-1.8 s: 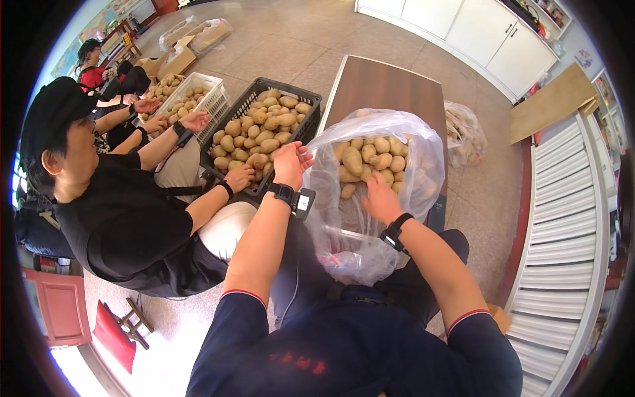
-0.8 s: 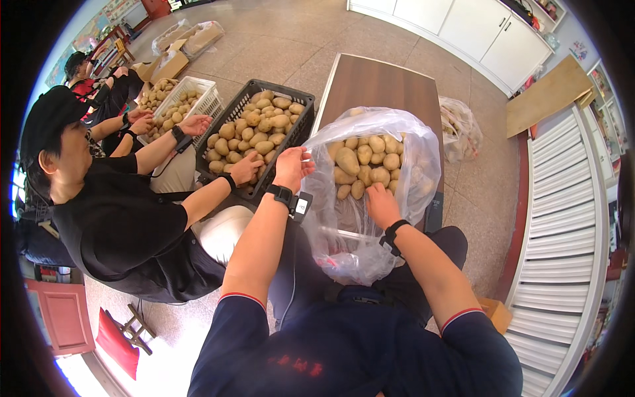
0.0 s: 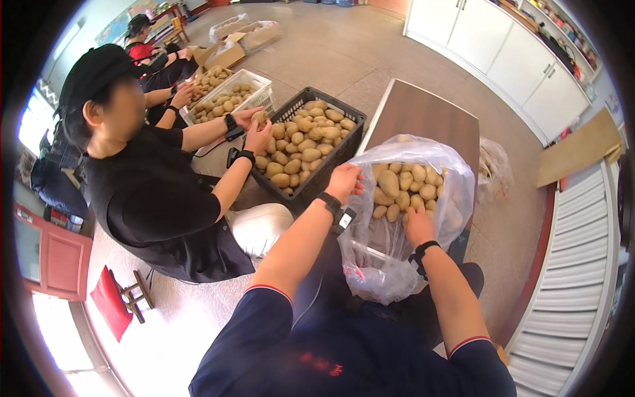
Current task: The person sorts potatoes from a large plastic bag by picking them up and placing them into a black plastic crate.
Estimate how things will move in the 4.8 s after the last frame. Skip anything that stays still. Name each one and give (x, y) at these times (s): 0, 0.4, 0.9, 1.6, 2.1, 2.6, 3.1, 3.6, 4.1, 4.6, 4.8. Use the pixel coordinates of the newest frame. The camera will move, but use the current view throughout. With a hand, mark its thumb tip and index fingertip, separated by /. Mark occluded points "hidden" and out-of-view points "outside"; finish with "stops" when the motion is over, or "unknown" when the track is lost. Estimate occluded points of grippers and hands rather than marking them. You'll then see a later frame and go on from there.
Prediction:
large translucent plastic bag: (402, 216) (391, 217) (396, 218) (397, 215) (419, 222) (419, 222) (419, 222) (420, 213) (418, 217) (408, 215) (403, 214)
oval potato: (408, 217) (400, 221) (377, 198) (337, 173) hidden hidden hidden hidden hidden hidden hidden
oval potato: hidden hidden hidden (436, 211) (436, 211) (436, 211) (433, 218) (418, 233) (417, 219) (394, 199) (386, 195)
left hand: (358, 166)/(361, 169) (366, 171)/(368, 176) (377, 177)/(380, 191) (334, 157)/(330, 156) (300, 176)/(297, 176) (231, 149)/(228, 144) (318, 157)/(318, 157) (328, 160)/(331, 158) (360, 169)/(360, 171) (381, 182)/(383, 191) (378, 180)/(380, 190)
right hand: (408, 220)/(409, 208) (400, 228)/(402, 213) (385, 205)/(380, 188) (384, 233)/(383, 219) (391, 242)/(392, 234) (376, 200)/(379, 187) (422, 226)/(427, 210) (413, 237)/(414, 229) (399, 222)/(404, 211) (380, 199)/(377, 202) (384, 197)/(380, 197)

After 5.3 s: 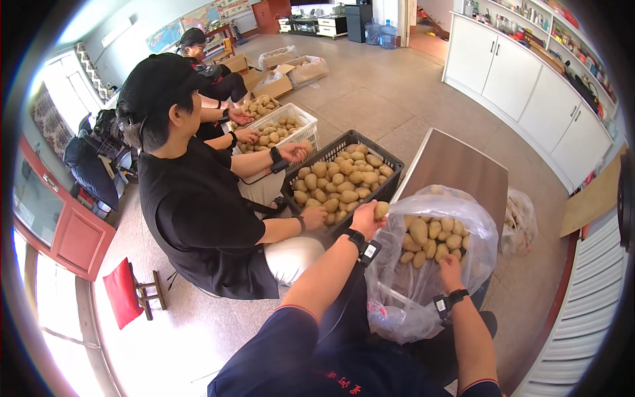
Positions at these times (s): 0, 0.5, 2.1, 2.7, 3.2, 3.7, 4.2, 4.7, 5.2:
oval potato: (381, 209) (364, 205) hidden hidden hidden hidden hidden hidden hidden
long potato: hidden hidden (459, 264) (445, 277) (442, 279) (439, 281) (434, 263) (408, 254) (398, 215)
oval potato: hidden hidden hidden (449, 269) (449, 269) (449, 269) (449, 269) (439, 271) (432, 272)
left hand: (376, 198)/(382, 203) (362, 198)/(365, 199) (348, 199)/(351, 200) (359, 198)/(358, 197) (381, 205)/(379, 200) (390, 210)/(389, 208) (403, 219)/(402, 221) (417, 235)/(415, 241) (397, 203)/(397, 209)
right hand: (441, 259)/(445, 254) (452, 260)/(464, 246) (458, 265)/(469, 250) (440, 284)/(454, 266) (433, 286)/(434, 273) (433, 285)/(444, 271) (428, 263)/(429, 256) (417, 246)/(413, 249) (423, 268)/(431, 254)

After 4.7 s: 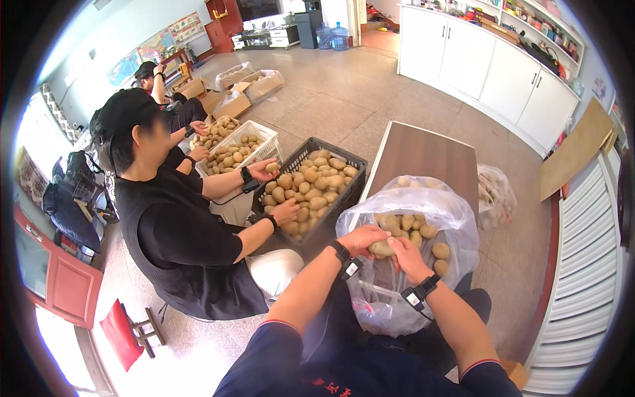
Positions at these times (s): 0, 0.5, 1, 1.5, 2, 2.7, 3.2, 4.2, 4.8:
long potato: (382, 248) (365, 213) (326, 207) (306, 207) (299, 206) (289, 206) stops
oval potato: (413, 259) (407, 262) (402, 264) (401, 268) (399, 273) (400, 264) (380, 248) (364, 224) (330, 217)
left hand: (388, 228)/(388, 234) (362, 201)/(365, 206) (316, 199)/(321, 201) (303, 205)/(297, 205) (317, 201)/(316, 199) (363, 207)/(365, 208) (384, 219)/(384, 229) (362, 205)/(368, 213) (321, 205)/(328, 208)
right hand: (390, 239)/(388, 243) (402, 259)/(407, 244) (409, 273)/(409, 257) (408, 273)/(407, 261) (406, 277)/(405, 265) (406, 257)/(404, 257) (394, 233)/(388, 247) (388, 263)/(387, 265) (390, 280)/(392, 276)

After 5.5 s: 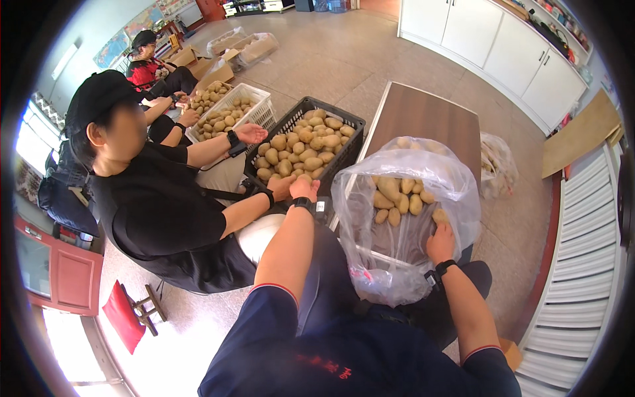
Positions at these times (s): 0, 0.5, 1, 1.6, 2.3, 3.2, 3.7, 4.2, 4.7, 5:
oval potato: hidden hidden hidden hidden (412, 233) (393, 216) (377, 204) (373, 191) (330, 168) (316, 172)
left hand: (303, 173)/(302, 171) (297, 174)/(296, 182) (285, 176)/(285, 176) (313, 166)/(311, 163) (322, 165)/(320, 161) (364, 174)/(366, 176) (382, 183)/(385, 194) (374, 174)/(376, 182) (319, 159)/(328, 160) (306, 163)/(313, 163)
right hand: (433, 234)/(439, 222) (416, 242)/(420, 230) (405, 244)/(405, 229) (420, 248)/(420, 237) (408, 230)/(407, 219) (401, 204)/(391, 215) (385, 196)/(378, 201) (390, 213)/(387, 209) (400, 247)/(403, 237) (398, 251)/(400, 240)

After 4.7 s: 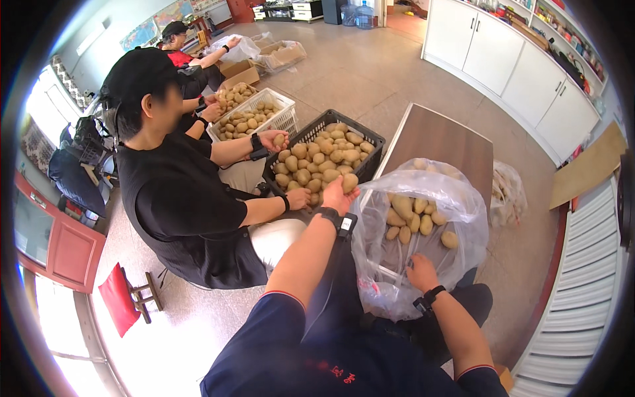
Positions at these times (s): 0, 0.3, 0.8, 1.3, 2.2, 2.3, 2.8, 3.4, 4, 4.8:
oval potato: (349, 183) (334, 184) (307, 171) hidden hidden hidden hidden hidden hidden hidden
plump potato: (449, 239) (449, 239) (449, 239) (449, 239) (454, 246) (436, 250) (411, 259) (384, 238) (379, 220) (377, 195)
left hand: (339, 173)/(348, 175) (326, 176)/(332, 176) (298, 175)/(297, 167) (320, 170)/(323, 169) (338, 172)/(340, 170) (342, 171)/(343, 170) (362, 177)/(364, 176) (387, 190)/(389, 195) (398, 202)/(398, 212) (375, 180)/(380, 187)
right hand: (408, 266)/(411, 256) (405, 269)/(408, 259) (394, 268)/(396, 257) (411, 267)/(417, 254) (432, 254)/(434, 247) (427, 259)/(429, 252) (416, 258)/(422, 246) (403, 224)/(398, 229) (399, 213)/(394, 211) (406, 256)/(410, 245)

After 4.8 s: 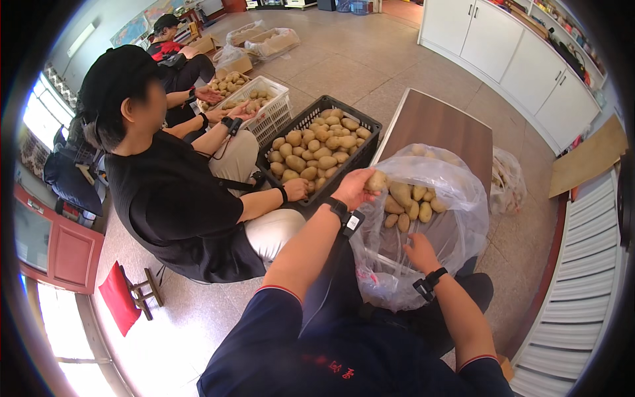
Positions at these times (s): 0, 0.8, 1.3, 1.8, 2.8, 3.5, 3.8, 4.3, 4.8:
plump potato: (375, 182) (320, 165) hidden hidden hidden hidden hidden hidden hidden
small oval potato: (404, 222) (404, 222) (404, 222) (408, 221) hidden (402, 235) (396, 223) (394, 209) (390, 204)
left hand: (373, 165)/(378, 173) (312, 161)/(316, 160) (314, 160)/(314, 156) (336, 159)/(335, 158) (345, 162)/(345, 161) (373, 177)/(375, 178) (386, 185)/(386, 187) (397, 191)/(396, 198) (396, 192)/(396, 196)
right hand: (405, 243)/(410, 232) (404, 260)/(408, 246) (406, 262)/(408, 249) (408, 235)/(408, 224) (405, 252)/(402, 245) (397, 235)/(400, 229) (393, 220)/(394, 214) (393, 206)/(392, 200) (399, 208)/(397, 201)

